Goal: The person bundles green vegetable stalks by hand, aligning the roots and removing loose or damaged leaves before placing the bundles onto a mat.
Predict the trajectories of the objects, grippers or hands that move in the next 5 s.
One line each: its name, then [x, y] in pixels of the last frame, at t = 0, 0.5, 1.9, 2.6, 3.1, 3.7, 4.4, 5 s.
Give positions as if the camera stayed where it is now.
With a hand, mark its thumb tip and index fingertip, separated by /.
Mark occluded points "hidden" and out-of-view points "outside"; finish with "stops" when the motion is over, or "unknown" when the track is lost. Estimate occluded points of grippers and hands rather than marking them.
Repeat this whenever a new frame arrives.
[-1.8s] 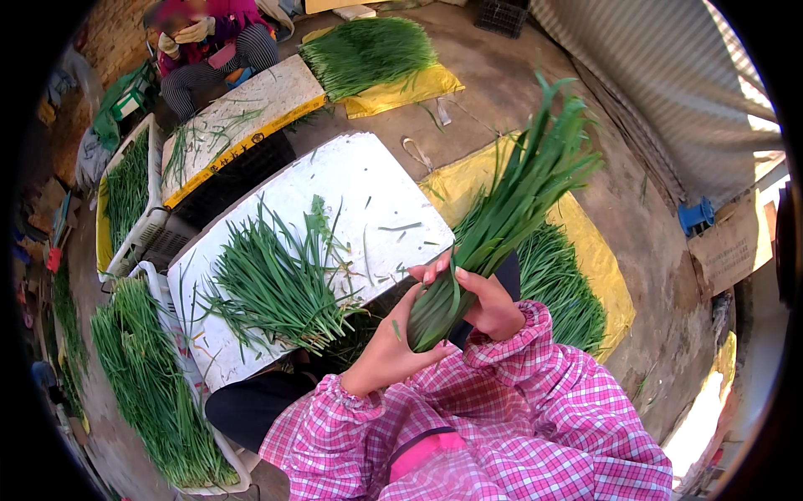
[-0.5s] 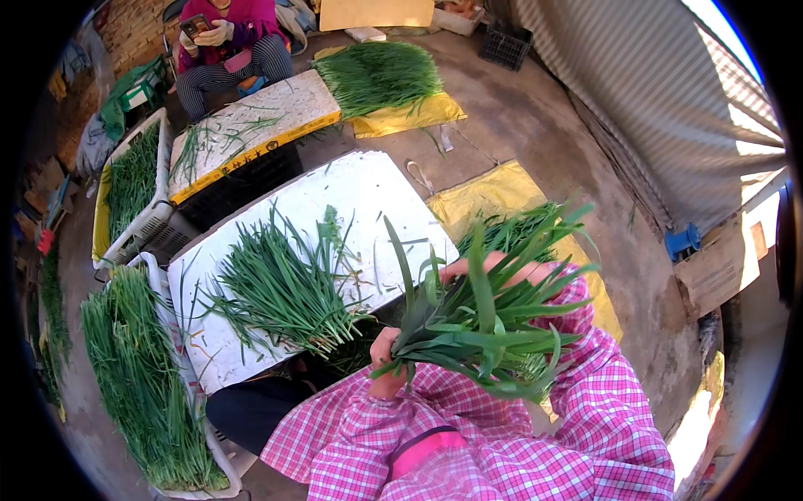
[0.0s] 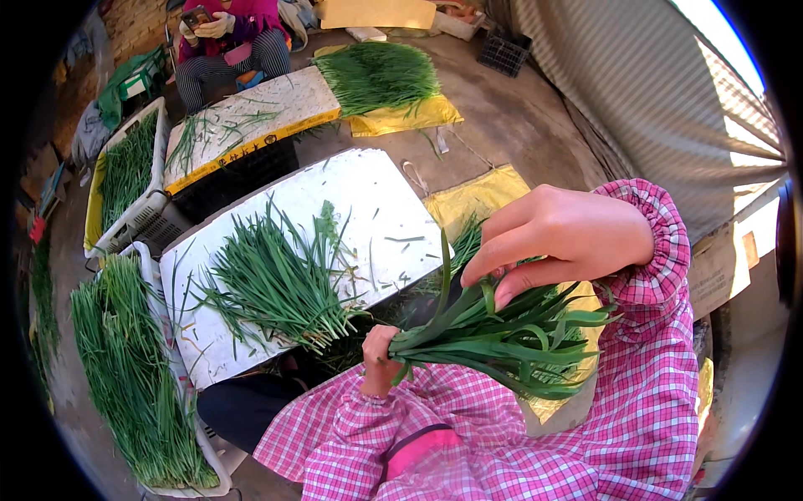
bunch of green chives: [489, 332] [477, 302] [381, 275] [367, 282] [365, 291] [382, 295] [391, 303] [392, 303]
left hand: [405, 341]/[398, 334] [396, 336]/[389, 329] [348, 329]/[336, 326] [347, 327]/[326, 316] [343, 326]/[324, 320] [348, 328]/[334, 326] [354, 328]/[342, 330] [353, 330]/[343, 332]
right hand: [506, 299]/[486, 280] [508, 248]/[502, 236] [514, 308]/[496, 311] [452, 365]/[422, 361] [434, 366]/[416, 344] [448, 211]/[415, 193] [403, 239]/[389, 231] [408, 230]/[397, 219]

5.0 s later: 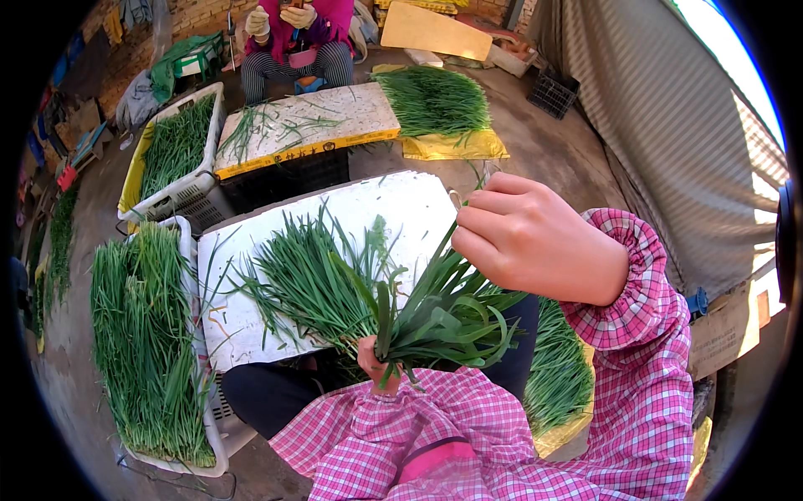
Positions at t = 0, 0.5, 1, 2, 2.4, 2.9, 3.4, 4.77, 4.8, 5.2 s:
bunch of green chives: [433, 319] [455, 301] [396, 286] [457, 314] [427, 319] [558, 299] [588, 343] [584, 363] [585, 364] [576, 366]
left hand: [392, 339]/[383, 340] [401, 339]/[392, 336] [381, 335]/[364, 327] [444, 366]/[442, 353] [436, 371]/[432, 355] [489, 366]/[489, 333] [491, 344]/[497, 336] [545, 390]/[542, 374] [545, 393]/[542, 377] [507, 333]/[506, 317]
right hand: [488, 253]/[483, 242] [485, 220]/[490, 221] [454, 370]/[450, 369] [464, 379]/[461, 353] [489, 357]/[487, 332] [501, 336]/[501, 322] [574, 358]/[572, 357] [557, 373]/[541, 363] [557, 375]/[542, 366] [580, 348]/[577, 347]

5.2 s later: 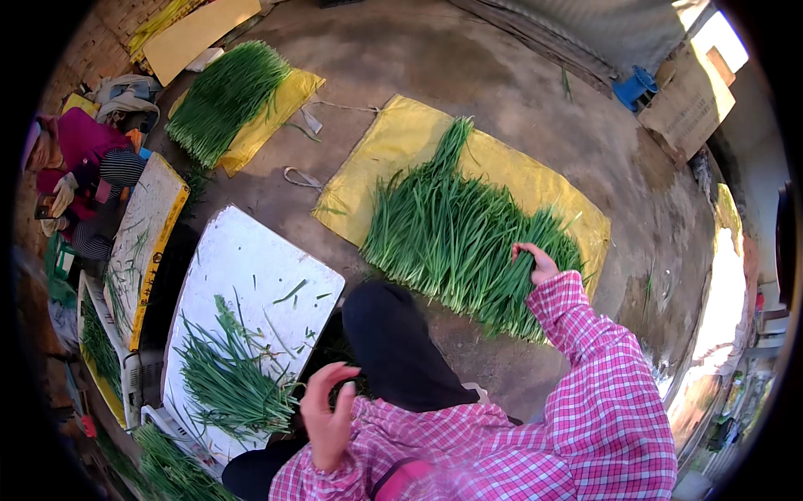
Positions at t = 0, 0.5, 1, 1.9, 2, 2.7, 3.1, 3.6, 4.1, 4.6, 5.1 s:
bunch of green chives: [527, 269] [491, 162] [491, 156] [441, 159] [441, 159] hidden hidden hidden hidden hidden hidden
left hand: [351, 385]/[339, 365] [284, 368]/[280, 373] [293, 354]/[292, 354] [300, 362]/[299, 361] [301, 358]/[300, 357] [303, 377]/[300, 377] [301, 380]/[297, 379] [299, 384]/[293, 382] [301, 405]/[298, 402] [277, 432]/[276, 429] [278, 425]/[276, 422]
right hand: [521, 244]/[516, 245] [479, 162]/[481, 167] [483, 153]/[484, 157] [430, 196]/[426, 185] [393, 274]/[382, 260] [383, 281]/[370, 270] [384, 278]/[370, 267] [396, 296]/[381, 281] [459, 353]/[446, 343] [496, 373]/[490, 364] [493, 385]/[489, 375]

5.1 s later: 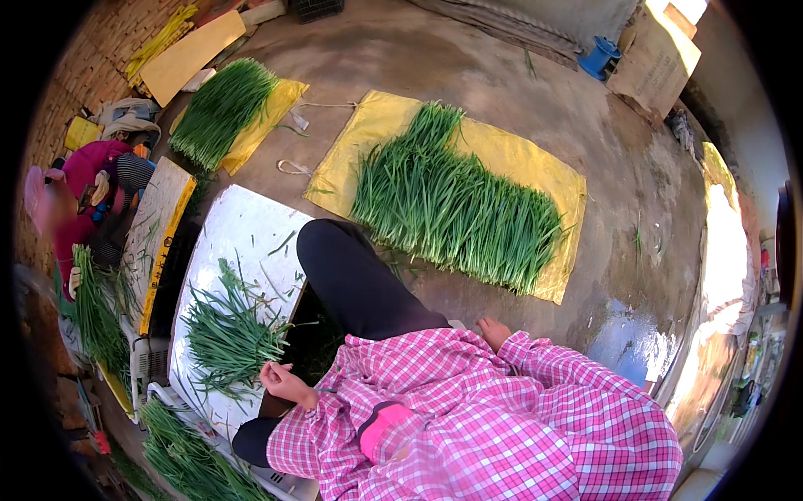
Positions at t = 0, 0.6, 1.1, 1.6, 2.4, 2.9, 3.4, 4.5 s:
bunch of green chives: [232, 338] [232, 338] [232, 338] [232, 338] [232, 338] [226, 340] [226, 339] [196, 311]
left hand: [270, 363]/[269, 361] [264, 368]/[264, 366] [265, 380]/[264, 380] [268, 381]/[269, 381] [282, 379]/[277, 380] [285, 354]/[281, 349] [294, 363]/[293, 358] [283, 379]/[281, 374]
right hand: [483, 334]/[478, 324] [493, 327]/[489, 319] [499, 325]/[495, 316] [503, 325]/[499, 317] [267, 332]/[274, 307] [281, 361]/[274, 310] [286, 345]/[274, 312] [240, 311]/[245, 317]

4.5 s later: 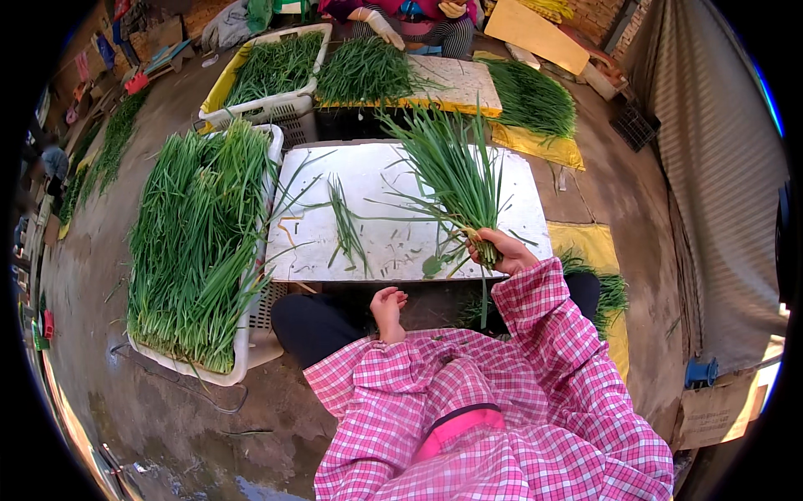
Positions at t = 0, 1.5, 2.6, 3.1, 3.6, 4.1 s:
bunch of green chives: [458, 182] [569, 100] [592, 76] [580, 89] [550, 122] [647, 77]
left hand: [393, 291]/[395, 286] [413, 280]/[411, 282] [421, 282]/[415, 284] [424, 281]/[420, 284] [433, 281]/[423, 277] [432, 286]/[419, 276]
right hand: [473, 230]/[469, 237] [563, 188]/[546, 175] [585, 183]/[564, 161] [580, 193]/[552, 168] [539, 220]/[541, 203] [592, 139]/[628, 139]

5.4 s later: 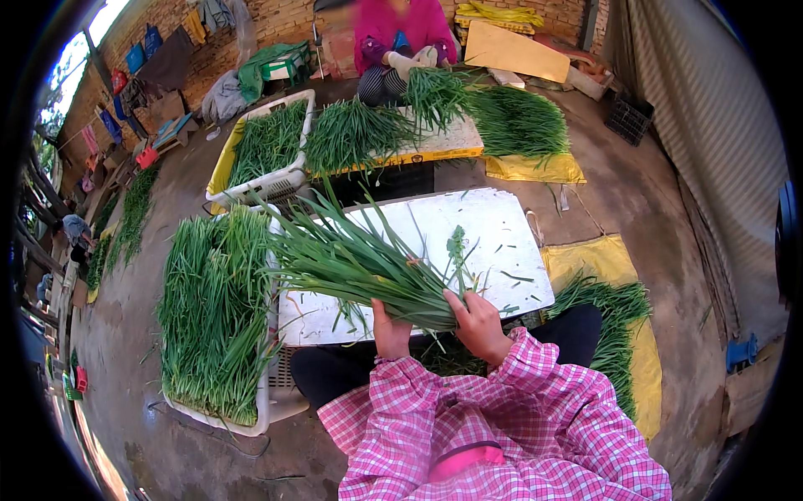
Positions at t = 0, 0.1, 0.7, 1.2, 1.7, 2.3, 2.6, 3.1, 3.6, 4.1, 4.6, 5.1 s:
bunch of green chives: [364, 269] [361, 270] [352, 272] [347, 284] [355, 299] [358, 301] [354, 305] [410, 265] [397, 285] [382, 331] [369, 340] [371, 367]
loose chive stalk: hidden hidden hidden hidden hidden hidden hidden hidden hidden [522, 286] [502, 314] [434, 297]
left hand: [375, 290]/[392, 273] [369, 301]/[385, 276] [362, 280]/[356, 253] [346, 288]/[355, 257] [361, 301]/[361, 292] [371, 313]/[366, 287] [381, 323]/[381, 290] [424, 260]/[414, 251] [422, 279]/[412, 278] [336, 329]/[321, 334] [315, 346]/[301, 348] [362, 377]/[340, 378]
right hand: [459, 318]/[446, 292] [458, 316]/[444, 291] [452, 326]/[438, 304] [449, 336]/[434, 313] [455, 341]/[441, 319] [459, 341]/[445, 318] [452, 338]/[442, 315] [474, 335]/[482, 296] [455, 326]/[467, 278] [514, 292]/[507, 296] [500, 313]/[495, 329] [457, 323]/[456, 317]

